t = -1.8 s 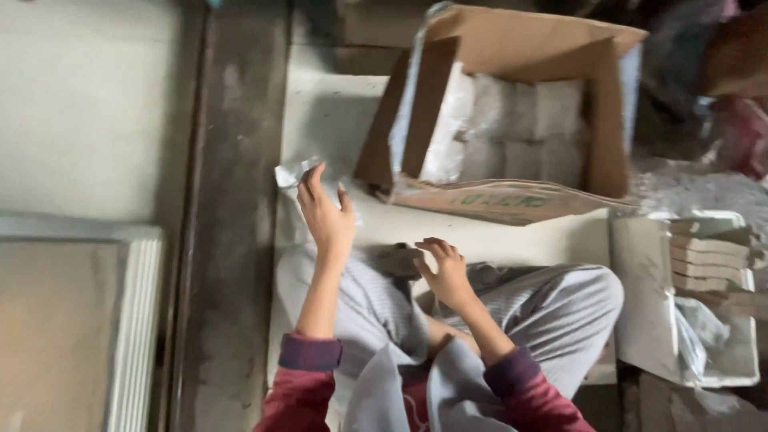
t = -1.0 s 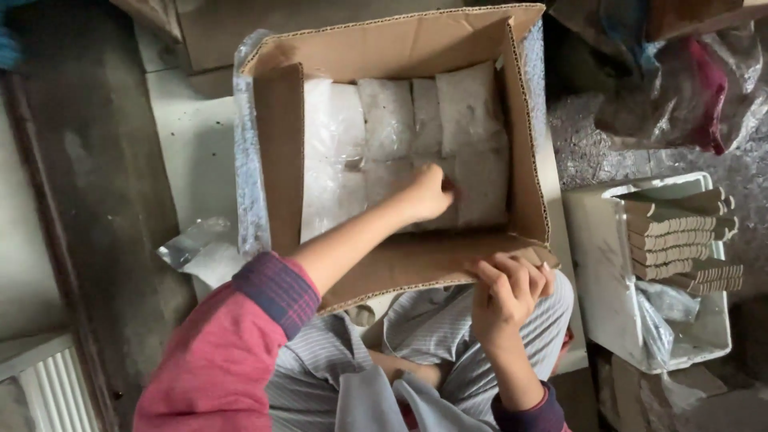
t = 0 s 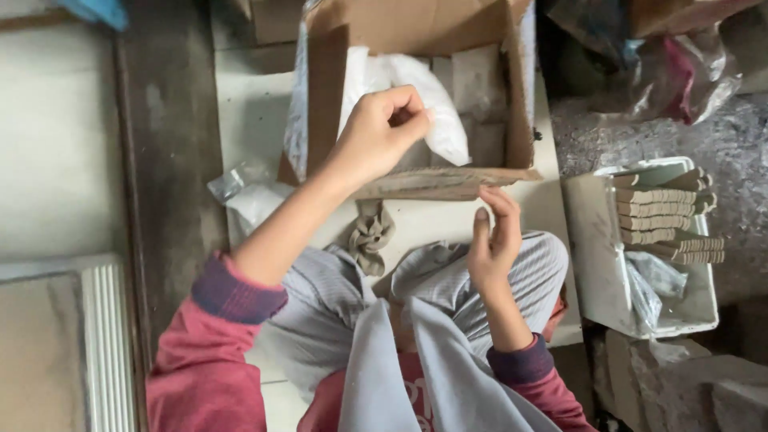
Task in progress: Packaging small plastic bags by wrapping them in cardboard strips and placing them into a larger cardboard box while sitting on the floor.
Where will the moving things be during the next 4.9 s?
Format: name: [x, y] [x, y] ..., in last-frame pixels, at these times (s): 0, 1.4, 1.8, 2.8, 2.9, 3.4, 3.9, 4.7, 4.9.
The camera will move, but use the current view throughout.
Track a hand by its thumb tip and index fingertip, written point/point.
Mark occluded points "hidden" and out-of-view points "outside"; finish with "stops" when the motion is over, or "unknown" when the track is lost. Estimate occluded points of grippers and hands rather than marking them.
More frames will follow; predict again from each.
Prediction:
small clear plastic bag of white granules: [427, 108] [321, 249] [332, 255] [358, 243] [355, 244] [355, 296] [370, 282] [365, 284] [338, 278]
olive-beige cloth rag: [371, 236] [371, 245] [390, 251] [378, 289] [377, 291] [377, 303] [409, 286] [427, 286] [366, 336]
left hand: [426, 118]/[423, 129] [331, 256]/[328, 267] [348, 271]/[343, 262] [302, 292]/[347, 243] [286, 285]/[335, 236] [337, 333]/[355, 264] [344, 309]/[366, 249] [373, 353]/[334, 267] [298, 306]/[353, 242]
right hand: [488, 210]/[483, 192] [388, 250]/[379, 232] [416, 257]/[419, 251] [357, 342]/[336, 291] [360, 360]/[335, 316] [394, 293]/[373, 255] [395, 291]/[418, 248] [428, 291]/[449, 265] [350, 393]/[353, 352]

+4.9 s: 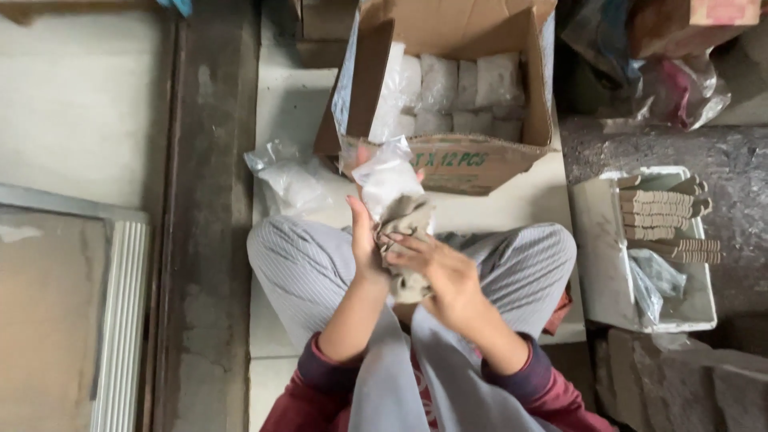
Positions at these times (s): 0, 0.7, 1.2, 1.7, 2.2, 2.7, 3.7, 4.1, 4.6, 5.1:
small clear plastic bag of white granules: [388, 186] [402, 213] [379, 196] [380, 195] [376, 219] [389, 200] [358, 174] [370, 174] [352, 181] [434, 276]
olive-beige cloth rag: [408, 240] [428, 201] [398, 243] [412, 234] [409, 224] [409, 262] [440, 246] [426, 250] [465, 237] [452, 194]
left hand: [356, 199]/[400, 162] [378, 212]/[406, 194] [368, 191]/[394, 171] [343, 211]/[361, 160] [332, 223]/[350, 169] [337, 189]/[353, 152] [298, 175]/[344, 123] [335, 161]/[338, 134] [306, 181]/[343, 133] [424, 237]/[434, 271]
right hand: [390, 289]/[392, 259] [403, 219]/[394, 177] [375, 299]/[366, 263] [436, 255]/[430, 209] [402, 227]/[396, 181] [426, 335]/[389, 291] [478, 228]/[450, 221] [446, 225]/[429, 227] [505, 228]/[487, 216] [432, 231]/[433, 195]

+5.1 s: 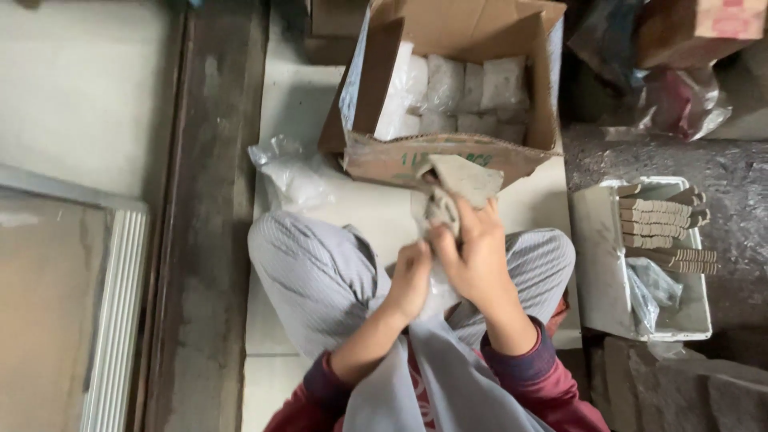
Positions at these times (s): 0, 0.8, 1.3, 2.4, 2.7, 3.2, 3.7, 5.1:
small clear plastic bag of white granules: [434, 274] [423, 248] [420, 240] [446, 238] [432, 252] [438, 235] [416, 257] [427, 256]
olive-beige cloth rag: [456, 192] [446, 243] [487, 265] [503, 223] [507, 230] [569, 231] [439, 221] [453, 268]
left hand: [425, 235]/[435, 268] [417, 220]/[428, 218] [435, 231]/[408, 243] [450, 254]/[440, 248] [423, 233]/[426, 237] [438, 235]/[423, 239] [427, 219]/[435, 228] [453, 266]/[440, 219]
right hand: [435, 228]/[437, 192] [430, 258]/[457, 223] [473, 260]/[486, 248] [466, 231]/[463, 245] [469, 244]/[469, 257] [641, 301]/[615, 244] [433, 264]/[440, 240] [433, 238]/[430, 250]

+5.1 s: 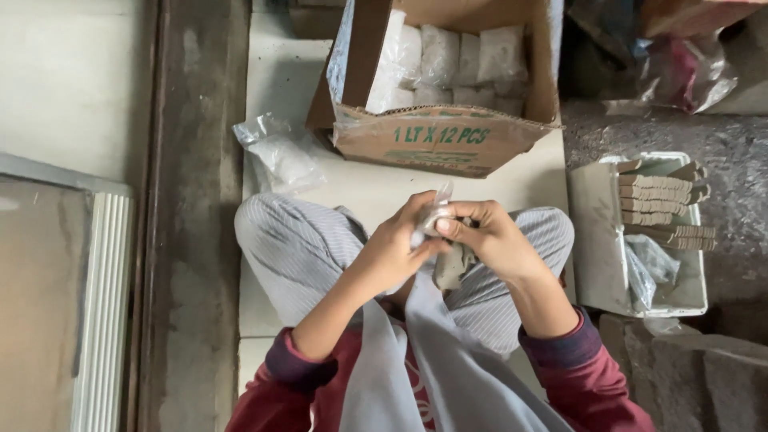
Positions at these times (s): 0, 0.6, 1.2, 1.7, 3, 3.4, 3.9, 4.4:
small clear plastic bag of white granules: [422, 238] [398, 274] [402, 282] [405, 278] [417, 275] [413, 273] [409, 285] [412, 275]
olive-beige cloth rag: [450, 250] [454, 242] [465, 242] [476, 253] [472, 237] [461, 257] [479, 215] [464, 224]
left hand: [450, 248]/[435, 199] [426, 202]/[439, 240] [428, 226]/[398, 269] [429, 226]/[397, 271] [435, 240]/[437, 273] [427, 241]/[400, 281] [420, 242]/[393, 277] [429, 224]/[427, 259]
right hand: [429, 219]/[426, 231] [432, 285]/[424, 221] [455, 246]/[444, 231] [454, 241]/[456, 247] [454, 275]/[456, 265] [452, 299]/[445, 255] [462, 260]/[451, 249] [462, 276]/[449, 254]

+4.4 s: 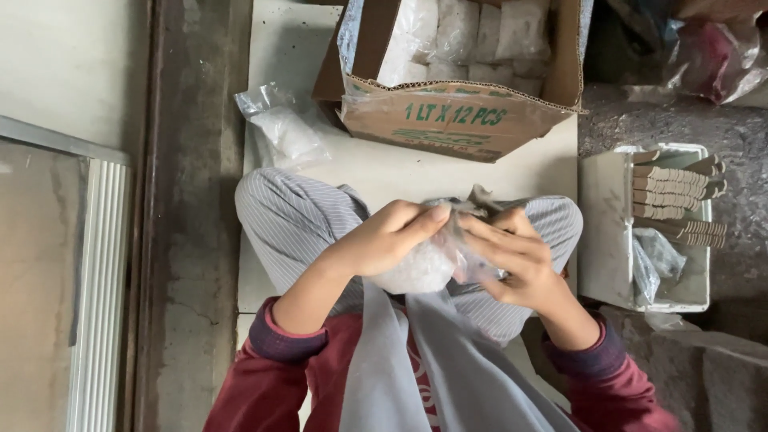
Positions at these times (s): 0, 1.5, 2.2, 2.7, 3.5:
small clear plastic bag of white granules: [420, 262] [404, 254] [412, 252] [403, 243] [428, 212]
olive-beige cloth rag: [478, 211] [466, 213] [495, 208] [466, 234] [428, 208]
left hand: [442, 210]/[436, 246] [431, 204]/[411, 247] [434, 201]/[414, 252] [424, 179]/[411, 238] [415, 191]/[420, 228]
right hand: [472, 266]/[460, 241] [450, 261]/[452, 253] [454, 252]/[462, 255] [439, 261]/[444, 255] [419, 249]/[411, 207]

